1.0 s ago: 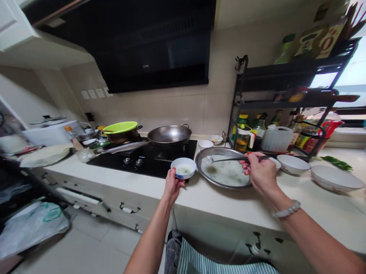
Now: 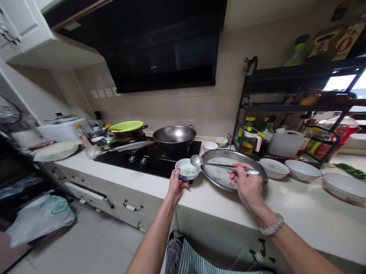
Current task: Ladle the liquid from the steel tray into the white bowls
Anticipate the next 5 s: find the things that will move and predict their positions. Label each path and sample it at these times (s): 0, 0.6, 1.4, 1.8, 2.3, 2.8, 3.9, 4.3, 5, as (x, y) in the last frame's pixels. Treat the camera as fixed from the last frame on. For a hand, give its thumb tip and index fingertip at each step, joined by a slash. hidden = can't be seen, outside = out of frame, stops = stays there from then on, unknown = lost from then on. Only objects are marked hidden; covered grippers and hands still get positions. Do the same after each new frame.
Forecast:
steel ladle: (218, 165) (242, 178) (254, 178) (258, 177) (258, 176) (260, 177) (255, 175) (261, 174) (254, 167)
right hand: (236, 165)/(234, 166) (256, 178)/(254, 178) (267, 175)/(267, 177) (272, 173)/(272, 177) (275, 171)/(275, 175) (275, 173)/(274, 177) (267, 170)/(268, 174) (276, 169)/(277, 173) (270, 163)/(270, 166)

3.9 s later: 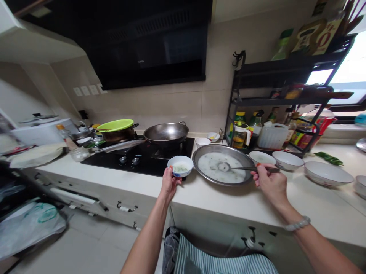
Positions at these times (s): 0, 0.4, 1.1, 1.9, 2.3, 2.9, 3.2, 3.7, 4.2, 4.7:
steel ladle: (245, 168) (250, 167) (243, 161) (230, 156) (224, 153) (201, 162) (206, 164) (236, 168) (239, 169) (242, 167)
right hand: (255, 163)/(256, 166) (263, 161)/(264, 165) (258, 156)/(258, 159) (243, 149)/(244, 153) (237, 144)/(238, 149) (211, 170)/(207, 167) (220, 164)/(217, 163) (247, 169)/(245, 168) (252, 164)/(252, 167) (257, 161)/(257, 165)

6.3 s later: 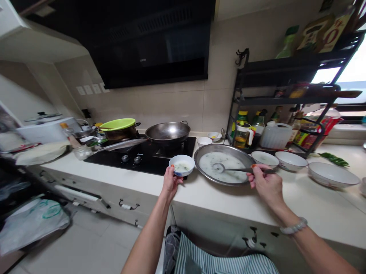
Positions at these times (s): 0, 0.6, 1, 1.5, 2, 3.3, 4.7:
steel ladle: (239, 170) (241, 169) (244, 164) (242, 161) (241, 161) (231, 164) (239, 168)
right hand: (252, 164)/(252, 167) (254, 162)/(255, 166) (259, 158)/(259, 161) (257, 154)/(257, 158) (255, 153)/(256, 157) (241, 163)/(240, 163) (252, 161)/(253, 164)

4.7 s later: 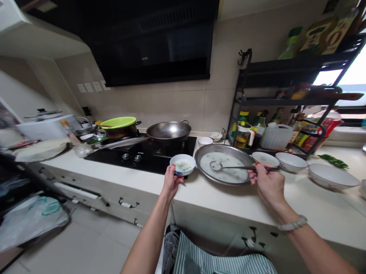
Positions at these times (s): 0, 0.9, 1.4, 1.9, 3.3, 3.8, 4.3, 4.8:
steel ladle: (240, 167) (231, 154) (204, 163) (239, 168) (235, 160) (212, 156) (210, 160) (229, 165)
right hand: (253, 161)/(254, 164) (245, 147)/(245, 150) (215, 170)/(211, 168) (250, 168)/(249, 167) (250, 155)/(251, 157) (224, 149)/(224, 153) (223, 165)/(218, 162) (239, 163)/(237, 164)

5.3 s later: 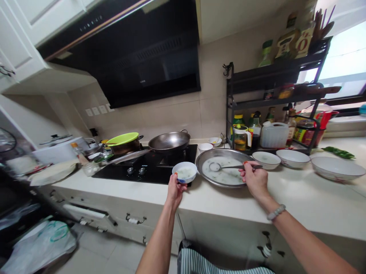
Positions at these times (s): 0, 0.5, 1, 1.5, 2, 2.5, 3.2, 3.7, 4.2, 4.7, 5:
steel ladle: (232, 167) (233, 166) (235, 163) (213, 156) (201, 165) (226, 166) (232, 166) (235, 167) (234, 163) (209, 158) (199, 167)
right hand: (243, 161)/(243, 164) (243, 161)/(243, 164) (246, 157)/(247, 160) (224, 147)/(225, 151) (211, 169)/(208, 168) (233, 162)/(232, 164) (243, 159)/(245, 161) (246, 161)/(248, 162) (246, 157)/(248, 159) (219, 150)/(220, 154) (207, 168)/(205, 168)

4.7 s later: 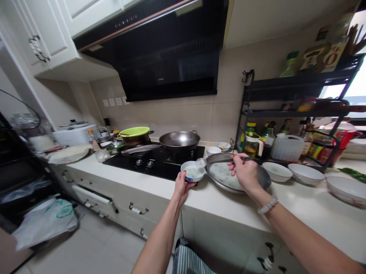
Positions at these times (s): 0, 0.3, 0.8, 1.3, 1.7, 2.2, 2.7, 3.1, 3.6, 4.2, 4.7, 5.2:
steel ladle: (221, 161) (211, 168) (232, 164) (232, 172) (238, 169) (221, 159) (201, 166) (200, 165) (195, 153) (211, 164) (198, 160) (202, 162)
small white bowl with blue pattern: (193, 171) (192, 172) (192, 172) (192, 171) (192, 171) (193, 170) (200, 171) stops
left hand: (186, 170)/(187, 172) (186, 171)/(187, 173) (185, 171)/(186, 172) (185, 172)/(187, 171) (186, 171)/(188, 171) (185, 169)/(188, 171) (190, 165)/(190, 158) (202, 165)/(202, 168) (193, 148)/(196, 153) (213, 161)/(214, 166) (198, 155)/(202, 159) (191, 154)/(196, 155)
right hand: (232, 154)/(232, 158) (219, 169)/(216, 169) (245, 161)/(243, 162) (241, 168)/(239, 171) (250, 162)/(251, 166) (233, 152)/(234, 156) (209, 170)/(204, 171) (212, 169)/(205, 164) unknown

